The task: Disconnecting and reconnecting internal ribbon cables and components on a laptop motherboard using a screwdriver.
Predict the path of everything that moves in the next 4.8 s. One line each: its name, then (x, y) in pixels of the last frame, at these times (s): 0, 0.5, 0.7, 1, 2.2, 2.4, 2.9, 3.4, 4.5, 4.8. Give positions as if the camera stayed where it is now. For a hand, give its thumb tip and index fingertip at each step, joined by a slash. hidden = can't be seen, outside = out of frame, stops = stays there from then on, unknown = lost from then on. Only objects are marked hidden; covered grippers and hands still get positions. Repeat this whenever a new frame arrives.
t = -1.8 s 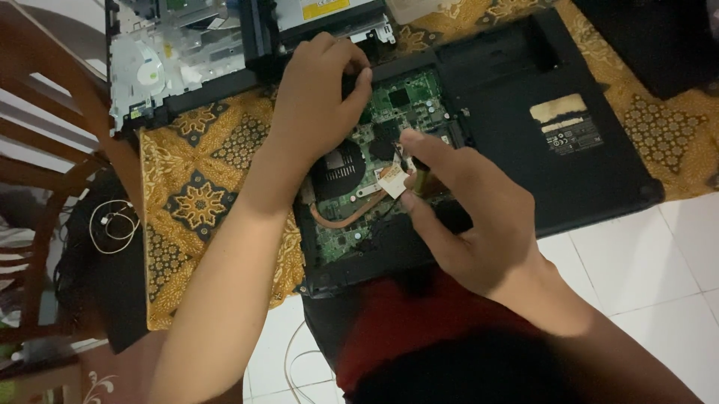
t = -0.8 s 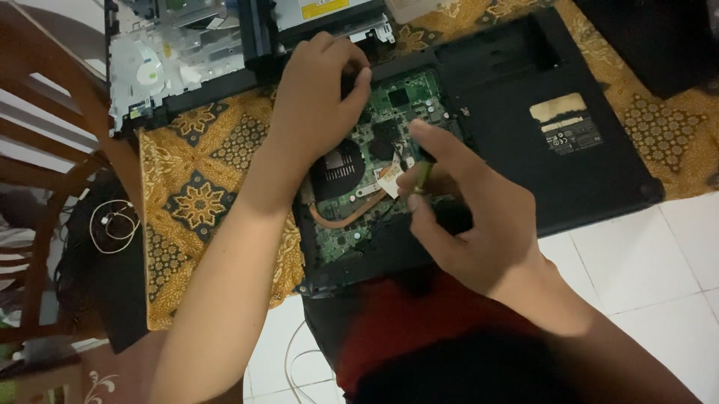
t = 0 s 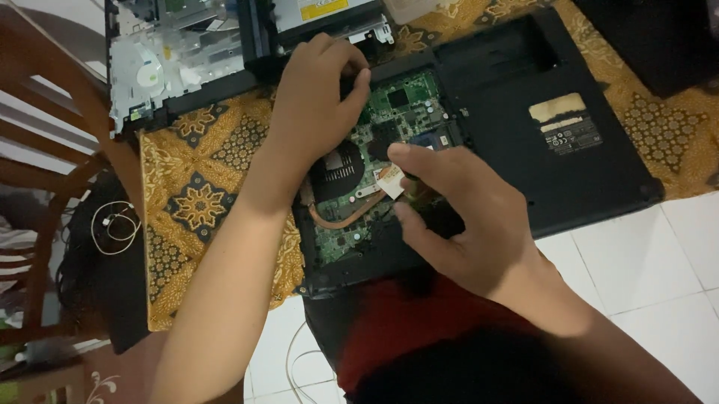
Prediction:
green-handled screwdriver: (410, 185) (415, 181) (415, 182) (413, 188) (415, 182) (418, 178) (417, 183) (419, 173) (417, 178) (421, 171)
right hand: (405, 203)/(403, 157) (415, 194)/(408, 153) (411, 200)/(408, 154) (402, 198)/(403, 156) (401, 199)/(403, 148) (411, 197)/(408, 143) (403, 195)/(406, 151) (417, 196)/(416, 138) (406, 193)/(408, 147) (416, 194)/(417, 138)

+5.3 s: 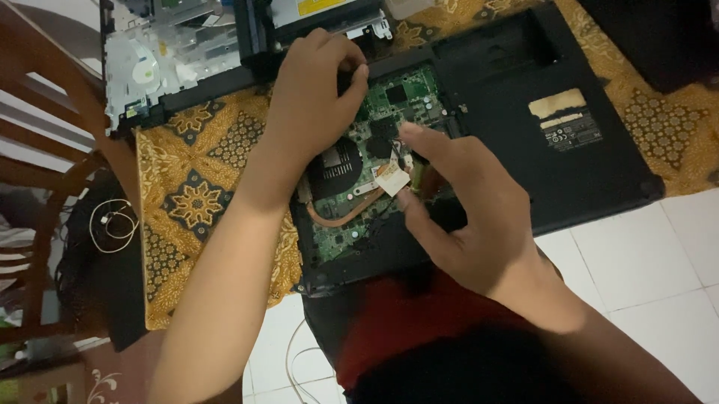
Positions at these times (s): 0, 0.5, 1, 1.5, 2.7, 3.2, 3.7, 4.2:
green-handled screwdriver: (417, 173) (423, 168) (424, 167) (420, 167) (417, 172) (431, 157) (426, 166) (428, 169)
right hand: (403, 192)/(409, 138) (416, 194)/(419, 132) (420, 193)/(421, 126) (410, 185)/(412, 135) (414, 191)/(412, 137) (427, 181)/(430, 118) (415, 194)/(418, 131) (426, 191)/(422, 131)

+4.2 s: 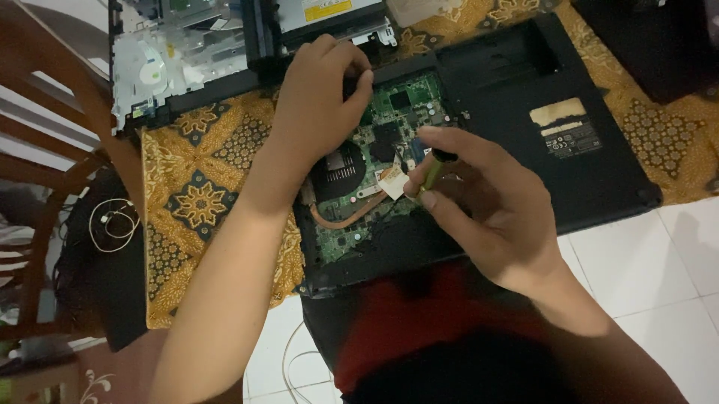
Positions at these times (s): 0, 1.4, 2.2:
green-handled screwdriver: (433, 174) (469, 147) (481, 136)
left hand: (368, 73)/(366, 74) (401, 166)/(426, 159) (429, 198)/(428, 197)
right hand: (430, 195)/(428, 137) (458, 165)/(496, 88) (464, 149)/(519, 78)

